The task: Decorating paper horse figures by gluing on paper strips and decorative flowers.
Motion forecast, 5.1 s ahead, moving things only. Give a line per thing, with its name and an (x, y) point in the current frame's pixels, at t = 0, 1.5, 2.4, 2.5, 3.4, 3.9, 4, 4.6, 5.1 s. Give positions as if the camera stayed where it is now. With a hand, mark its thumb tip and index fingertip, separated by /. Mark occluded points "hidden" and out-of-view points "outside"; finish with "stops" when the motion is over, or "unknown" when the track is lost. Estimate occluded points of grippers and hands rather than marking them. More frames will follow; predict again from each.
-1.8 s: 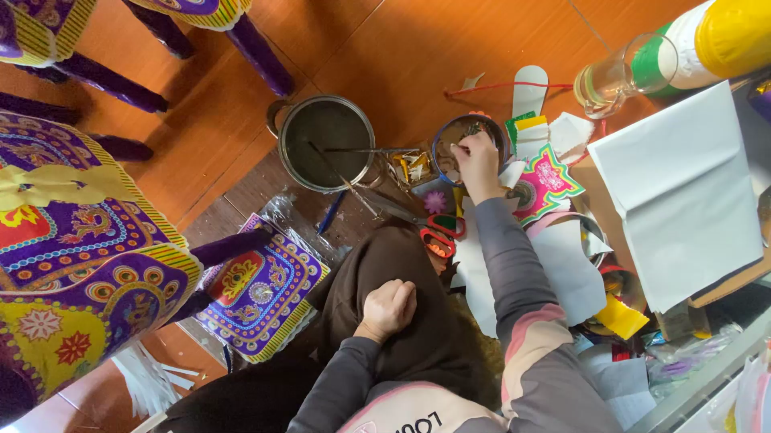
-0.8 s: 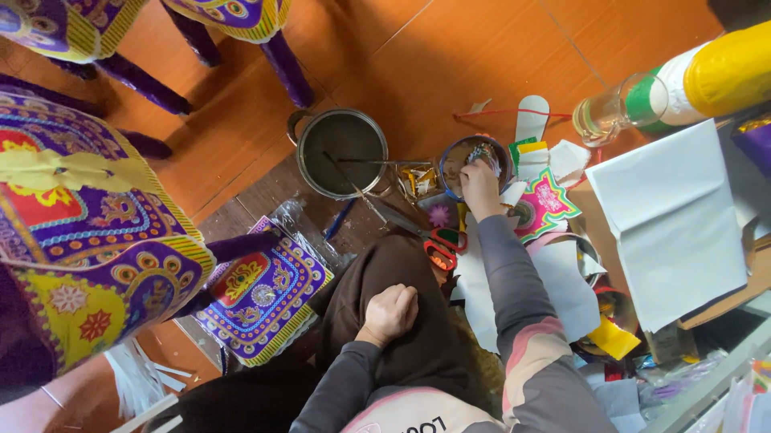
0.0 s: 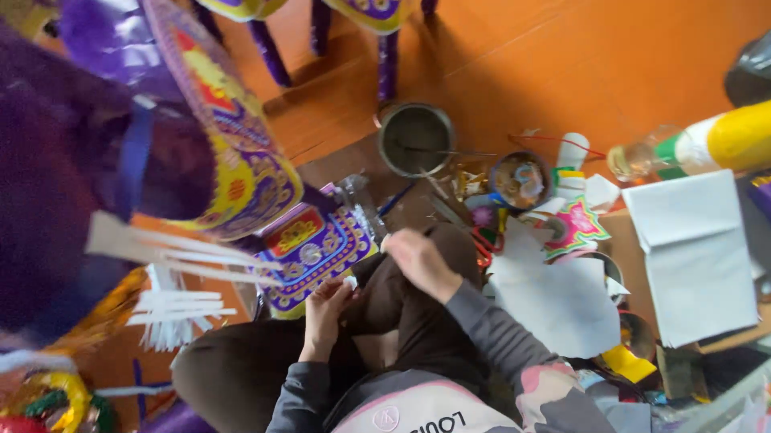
small round paper rosette: (387, 242) (333, 238) (309, 269) (315, 259) (93, 257) (99, 267) (84, 256) (115, 247) (115, 247)
small round paper rosette: (351, 283) (327, 247) (303, 268) (296, 274) outside outside outside hidden hidden
left hand: (350, 283)/(348, 280) (327, 255)/(324, 243) (309, 275)/(308, 266) (297, 283)/(296, 272) outside outside (19, 365)/outside (85, 321)/outside (301, 306)/(302, 291)
right hand: (387, 246)/(384, 248) (342, 239)/(333, 236) (321, 275)/(301, 280) (321, 267)/(301, 272) (90, 262)/(45, 270) (93, 279)/(48, 292) (98, 273)/(45, 280) (316, 206)/(315, 196) (479, 203)/(472, 201)

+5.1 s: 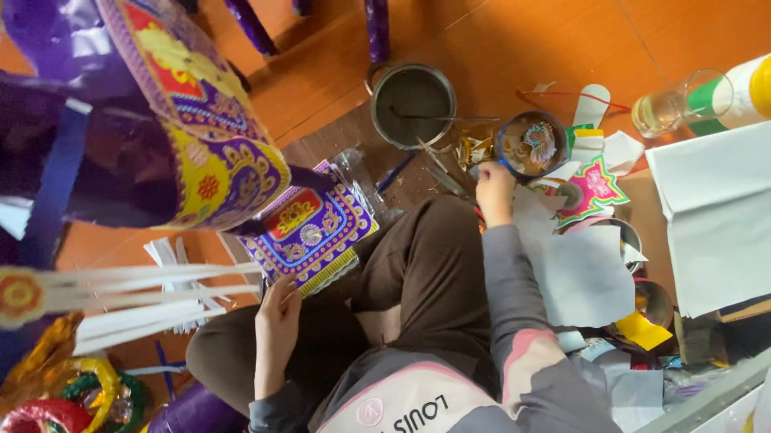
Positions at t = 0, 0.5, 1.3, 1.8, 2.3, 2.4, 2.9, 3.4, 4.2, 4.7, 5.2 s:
black and white paper eye: hidden hidden hidden hidden hidden hidden hidden hidden (479, 155) (323, 271) (47, 371)
black and white paper eye: hidden hidden hidden hidden hidden hidden hidden hidden (482, 159) (335, 251) (223, 295)
left hand: (297, 292)/(297, 277) (317, 283)/(318, 265) (328, 285)/(325, 268) (331, 285)/(329, 269) (334, 290)/(332, 272) (334, 289)/(331, 273) (338, 290)/(335, 273) (338, 291)/(336, 272) (344, 293)/(342, 274) (326, 273)/(317, 260) (52, 367)/(34, 369)
right hand: (484, 171)/(477, 169) (481, 141)/(491, 125) (468, 150)/(470, 151) (484, 150)/(483, 151) (468, 155)/(474, 158) (472, 155)/(475, 157) (483, 168)/(479, 173) (472, 159)/(479, 167) (484, 157)/(486, 158) (343, 262)/(329, 256) (226, 294)/(216, 297)

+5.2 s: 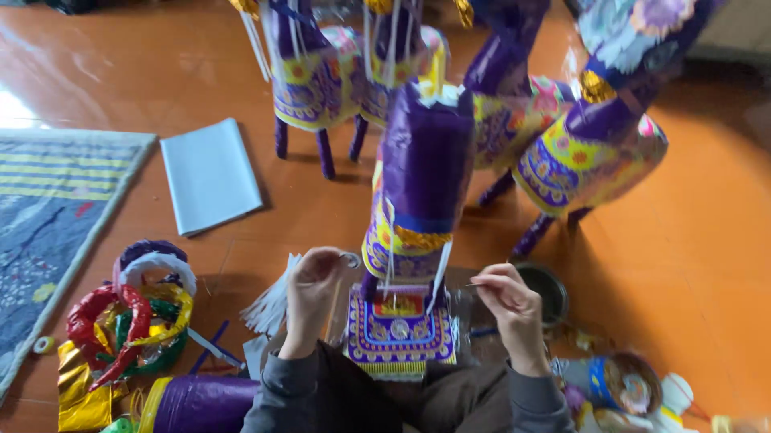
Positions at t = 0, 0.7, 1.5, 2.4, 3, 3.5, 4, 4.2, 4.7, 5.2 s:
black and white paper eye: (351, 259) (391, 169) (391, 166) (392, 164) (392, 164) (394, 170) stops
black and white paper eye: (472, 285) (481, 210) (462, 168) (469, 166) (467, 166) hidden hidden hidden hidden hidden
left hand: (347, 260)/(345, 254) (398, 165)/(384, 163) (383, 171)/(381, 157) (351, 161)/(368, 144) (386, 172)/(355, 136) (340, 195)/(311, 169) (460, 362)/(477, 329) (481, 336)/(507, 315) (489, 327)/(513, 310) (387, 339)/(384, 340)
right hand: (474, 285)/(472, 282) (488, 203)/(490, 197) (470, 167)/(475, 164) (479, 167)/(479, 156) (462, 172)/(468, 156) (529, 218)/(540, 206) (549, 401)/(544, 393) (539, 388)/(532, 384) (541, 380)/(537, 381) (540, 337)/(538, 317)

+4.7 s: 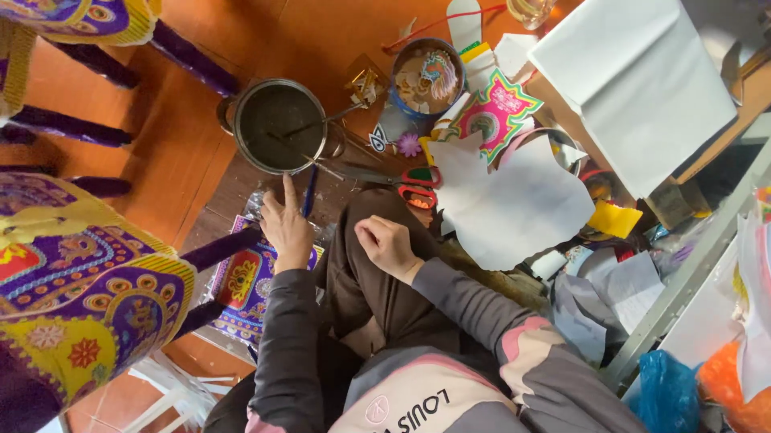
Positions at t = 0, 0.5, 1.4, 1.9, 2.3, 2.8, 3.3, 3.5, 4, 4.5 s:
long thin glue brush: (307, 158) (285, 159) outside outside outside outside outside outside outside (303, 162)
left hand: (295, 213)/(286, 176) (254, 348)/(255, 347) unknown
right hand: (359, 228)/(358, 232) (321, 185)/(298, 168) outside outside outside unknown

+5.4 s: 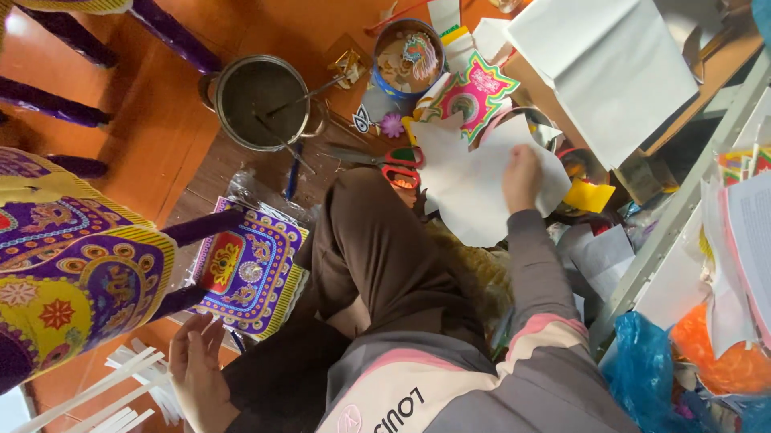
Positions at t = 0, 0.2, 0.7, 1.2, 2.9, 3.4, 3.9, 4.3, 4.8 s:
white paper sheet with curved cut edges: (500, 180) (494, 184) (612, 68) (671, 85) (621, 78) hidden hidden hidden hidden
left hand: (188, 331)/(200, 319) (196, 332)/(204, 318) (202, 326)/(209, 313) (204, 321)/(212, 310) (177, 407)/(176, 397) outside outside outside outside
right hand: (516, 157)/(512, 152) (525, 162)/(548, 129) (672, 100)/(688, 82) (682, 110)/(757, 103) (526, 144)/(522, 140) unknown

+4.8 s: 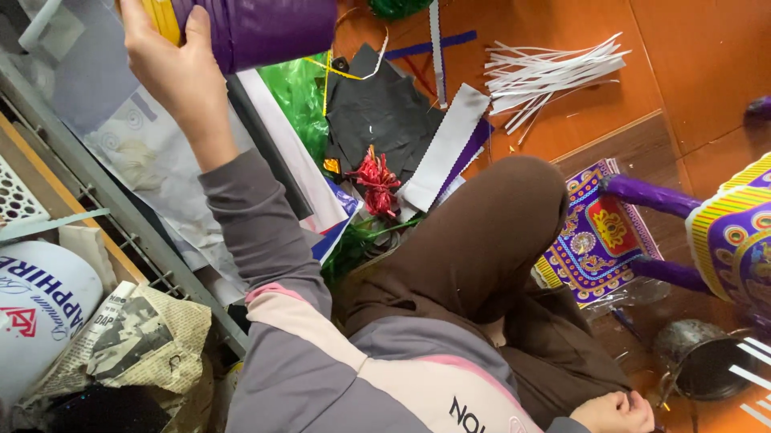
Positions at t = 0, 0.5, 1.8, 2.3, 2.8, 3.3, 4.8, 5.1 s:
purple paper cylinder with yellow rim: (247, 26) (277, 28) hidden hidden (351, 55) (351, 55) hidden hidden
white and purple zigzag-edged paper strips: (449, 147) (449, 147) (449, 147) (449, 147) (436, 106) (423, 88) hidden hidden
left hand: (201, 14)/outside (347, 63)/(340, 33) (340, 230)/(337, 230) (378, 224)/(391, 219) (403, 164)/(412, 149) (385, 161)/(401, 135) (604, 430)/(605, 432) (602, 422)/(605, 430)
right hand: (620, 403)/(634, 392) (616, 404)/(624, 391) (613, 401)/(615, 383) (611, 401)/(614, 383) (611, 399)/(614, 382) (613, 398)/(614, 381) outside outside

